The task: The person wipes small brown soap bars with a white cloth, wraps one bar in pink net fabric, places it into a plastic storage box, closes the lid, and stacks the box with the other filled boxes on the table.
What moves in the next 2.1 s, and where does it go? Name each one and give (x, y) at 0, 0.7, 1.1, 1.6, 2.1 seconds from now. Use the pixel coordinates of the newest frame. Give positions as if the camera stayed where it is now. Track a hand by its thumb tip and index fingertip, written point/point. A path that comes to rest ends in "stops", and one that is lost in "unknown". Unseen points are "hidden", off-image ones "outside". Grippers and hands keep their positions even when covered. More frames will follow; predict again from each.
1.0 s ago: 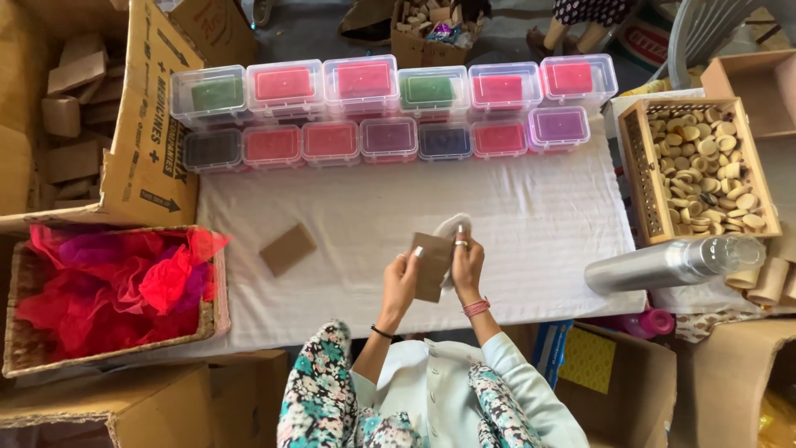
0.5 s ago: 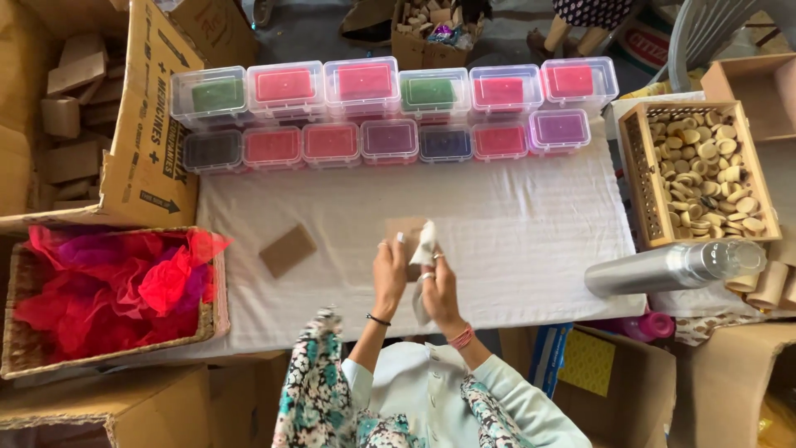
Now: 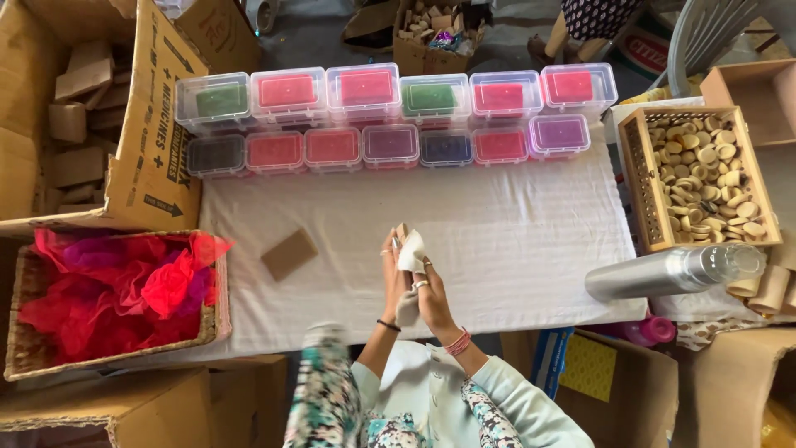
white cloth: (412, 256) (426, 245) (416, 252) (419, 246) (417, 239)
left hand: (398, 246)/(394, 233) (407, 261)/(422, 254) (382, 245)/(377, 234) (420, 266)/(439, 267) (412, 254)/(428, 258)
right hand: (421, 270)/(416, 254) (437, 253)/(439, 225) (424, 268)/(423, 246) (435, 253)/(433, 232) (432, 264)/(429, 239)

